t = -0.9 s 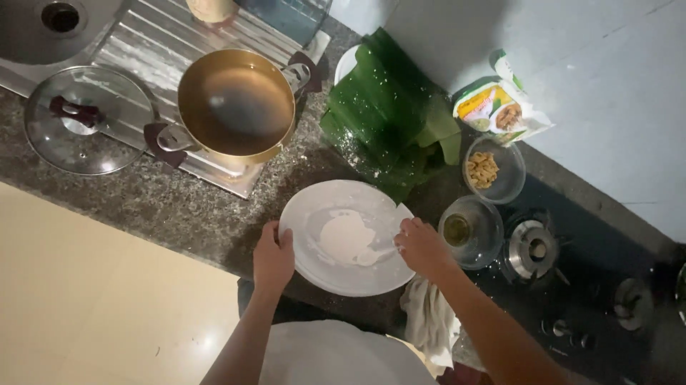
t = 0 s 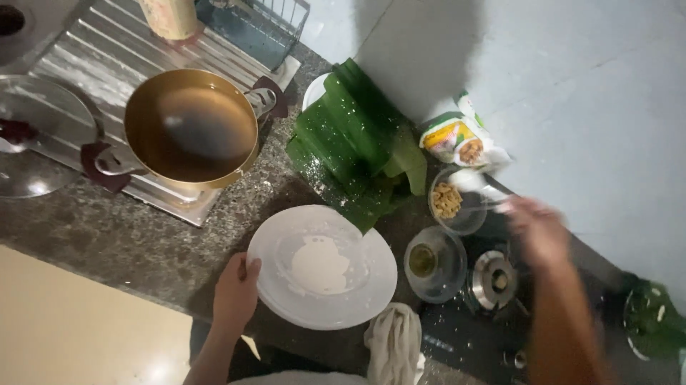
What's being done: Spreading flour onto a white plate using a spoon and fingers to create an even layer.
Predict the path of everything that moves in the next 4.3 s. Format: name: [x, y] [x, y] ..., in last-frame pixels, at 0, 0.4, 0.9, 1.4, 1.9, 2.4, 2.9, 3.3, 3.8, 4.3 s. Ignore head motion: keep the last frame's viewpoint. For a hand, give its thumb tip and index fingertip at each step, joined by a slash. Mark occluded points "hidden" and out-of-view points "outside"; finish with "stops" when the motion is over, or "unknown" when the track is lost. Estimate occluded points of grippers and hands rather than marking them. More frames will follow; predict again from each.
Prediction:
white plastic spoon: [476, 184] [507, 158] [491, 156] [499, 156] [510, 156] [368, 275] [347, 312] [350, 300] stops
white oval plate: [322, 267] [326, 265] [328, 265] [325, 265] [325, 264] [321, 281] [308, 284] [297, 284] stops
left hand: [255, 260]/[256, 260] [263, 260]/[261, 263] [266, 257]/[264, 261] [264, 258]/[262, 269] [264, 255]/[258, 256] [255, 265]/[250, 259] [235, 269]/[234, 266] [223, 274]/[223, 277] [234, 263]/[220, 246] [359, 226]/[361, 218]
right hand: [509, 204]/[504, 202] [527, 158]/[531, 161] [498, 155]/[498, 163] [522, 168]/[521, 176] [532, 175]/[530, 181] [389, 311]/[392, 302] [358, 325]/[361, 314] [365, 325]/[367, 320] [377, 290]/[383, 280] [367, 240]/[388, 238]

